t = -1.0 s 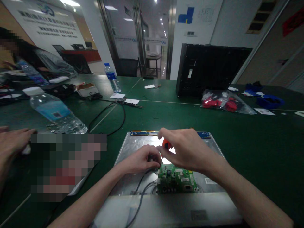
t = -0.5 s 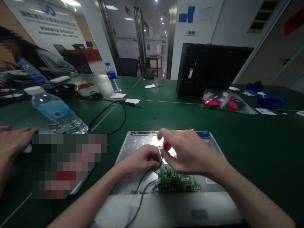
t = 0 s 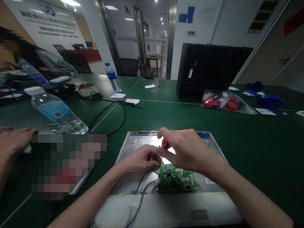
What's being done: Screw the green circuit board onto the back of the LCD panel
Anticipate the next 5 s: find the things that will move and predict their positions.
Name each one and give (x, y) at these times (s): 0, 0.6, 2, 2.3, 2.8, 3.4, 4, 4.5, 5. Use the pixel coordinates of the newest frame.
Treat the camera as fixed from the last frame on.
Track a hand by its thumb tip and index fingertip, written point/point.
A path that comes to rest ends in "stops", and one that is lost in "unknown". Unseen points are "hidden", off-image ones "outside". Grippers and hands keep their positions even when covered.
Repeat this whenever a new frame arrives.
red and black screwdriver: (166, 145) (166, 145) (165, 145) (167, 145) (180, 137) (182, 135) (185, 141) (185, 155) (178, 161)
left hand: (159, 166)/(161, 165) (160, 167)/(160, 166) (159, 166)/(159, 165) (159, 166)/(159, 163) (158, 156)/(159, 157) (157, 149)/(159, 151) (154, 150)/(157, 152) (157, 191)/(155, 193) (158, 190)/(166, 194)
right hand: (160, 149)/(160, 141) (160, 149)/(161, 142) (160, 149)/(161, 143) (166, 150)/(163, 144) (173, 139)/(177, 133) (173, 138)/(178, 130) (179, 147)/(179, 136) (180, 165)/(179, 154) (175, 172)/(171, 160)

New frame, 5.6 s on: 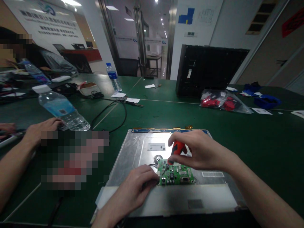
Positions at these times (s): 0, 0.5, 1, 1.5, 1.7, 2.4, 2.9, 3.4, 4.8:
red and black screwdriver: (176, 151) (177, 150) (176, 151) (176, 152) (175, 155) (170, 163) (168, 165) stops
right hand: (172, 159)/(170, 149) (172, 159)/(170, 150) (172, 161)/(170, 151) (172, 162)/(170, 152) (172, 167)/(169, 155) (165, 174)/(165, 164) (165, 176)/(164, 166) (169, 176)/(159, 165) (168, 178)/(160, 163)

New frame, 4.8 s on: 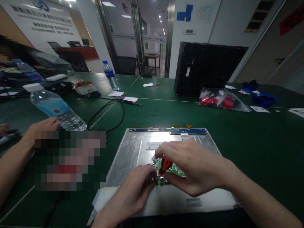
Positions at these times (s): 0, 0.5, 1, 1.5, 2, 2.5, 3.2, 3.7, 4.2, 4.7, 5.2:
right hand: (166, 178)/(157, 163) (168, 171)/(158, 163) (165, 171)/(156, 160) (163, 173)/(159, 163) (158, 179)/(159, 166) (160, 182)/(159, 168) (159, 177)/(162, 168) (163, 181)/(161, 170) (166, 178)/(158, 166) (167, 173)/(157, 165) (166, 173)/(155, 163)

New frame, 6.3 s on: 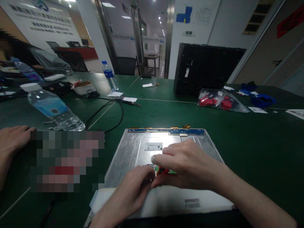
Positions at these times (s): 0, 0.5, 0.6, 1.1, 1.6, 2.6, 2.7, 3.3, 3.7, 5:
red and black screwdriver: (162, 170) (163, 169) (163, 167) (162, 168) (163, 171) (162, 169) (162, 169) (160, 169) (160, 169) (164, 164)
right hand: (153, 187)/(161, 171) (153, 184)/(159, 169) (159, 182)/(158, 168) (159, 181)/(159, 170) (159, 183)/(160, 171) (157, 185)/(160, 170) (161, 179)/(158, 169) (156, 175)/(157, 169) (155, 173)/(158, 169) (155, 173)/(157, 161)

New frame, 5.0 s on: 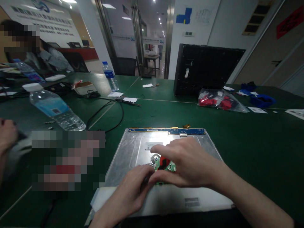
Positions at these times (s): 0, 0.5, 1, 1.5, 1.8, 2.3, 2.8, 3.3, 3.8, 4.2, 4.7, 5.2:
left hand: (151, 182)/(156, 180) (151, 182)/(156, 179) (150, 182)/(155, 180) (150, 182)/(155, 181) (150, 182)/(155, 181) (151, 183)/(156, 181) (150, 183)/(155, 181) (151, 183)/(155, 180) (151, 182)/(156, 180) (152, 183)/(156, 180) (151, 183)/(155, 186) (152, 183)/(155, 185)
right hand: (155, 172)/(157, 159) (156, 169)/(159, 162) (160, 171)/(157, 161) (156, 173)/(157, 160) (159, 173)/(156, 159) (154, 176)/(157, 158) (161, 172)/(157, 161) (157, 175)/(158, 158) (158, 167)/(162, 159) (160, 167)/(158, 157) (161, 172)/(156, 159) (157, 170)/(161, 160)

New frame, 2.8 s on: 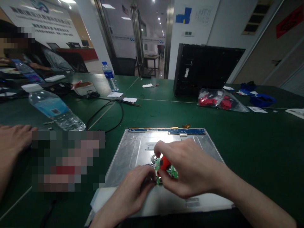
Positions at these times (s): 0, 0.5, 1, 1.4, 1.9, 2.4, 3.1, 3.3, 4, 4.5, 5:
right hand: (161, 173)/(157, 161) (157, 175)/(158, 158) (158, 168)/(162, 160) (160, 167)/(158, 157) (161, 172)/(156, 160) (157, 170)/(161, 160) (160, 171)/(161, 160) (164, 172)/(160, 160) (161, 172)/(157, 156) (160, 176)/(159, 159) (156, 170)/(160, 154)

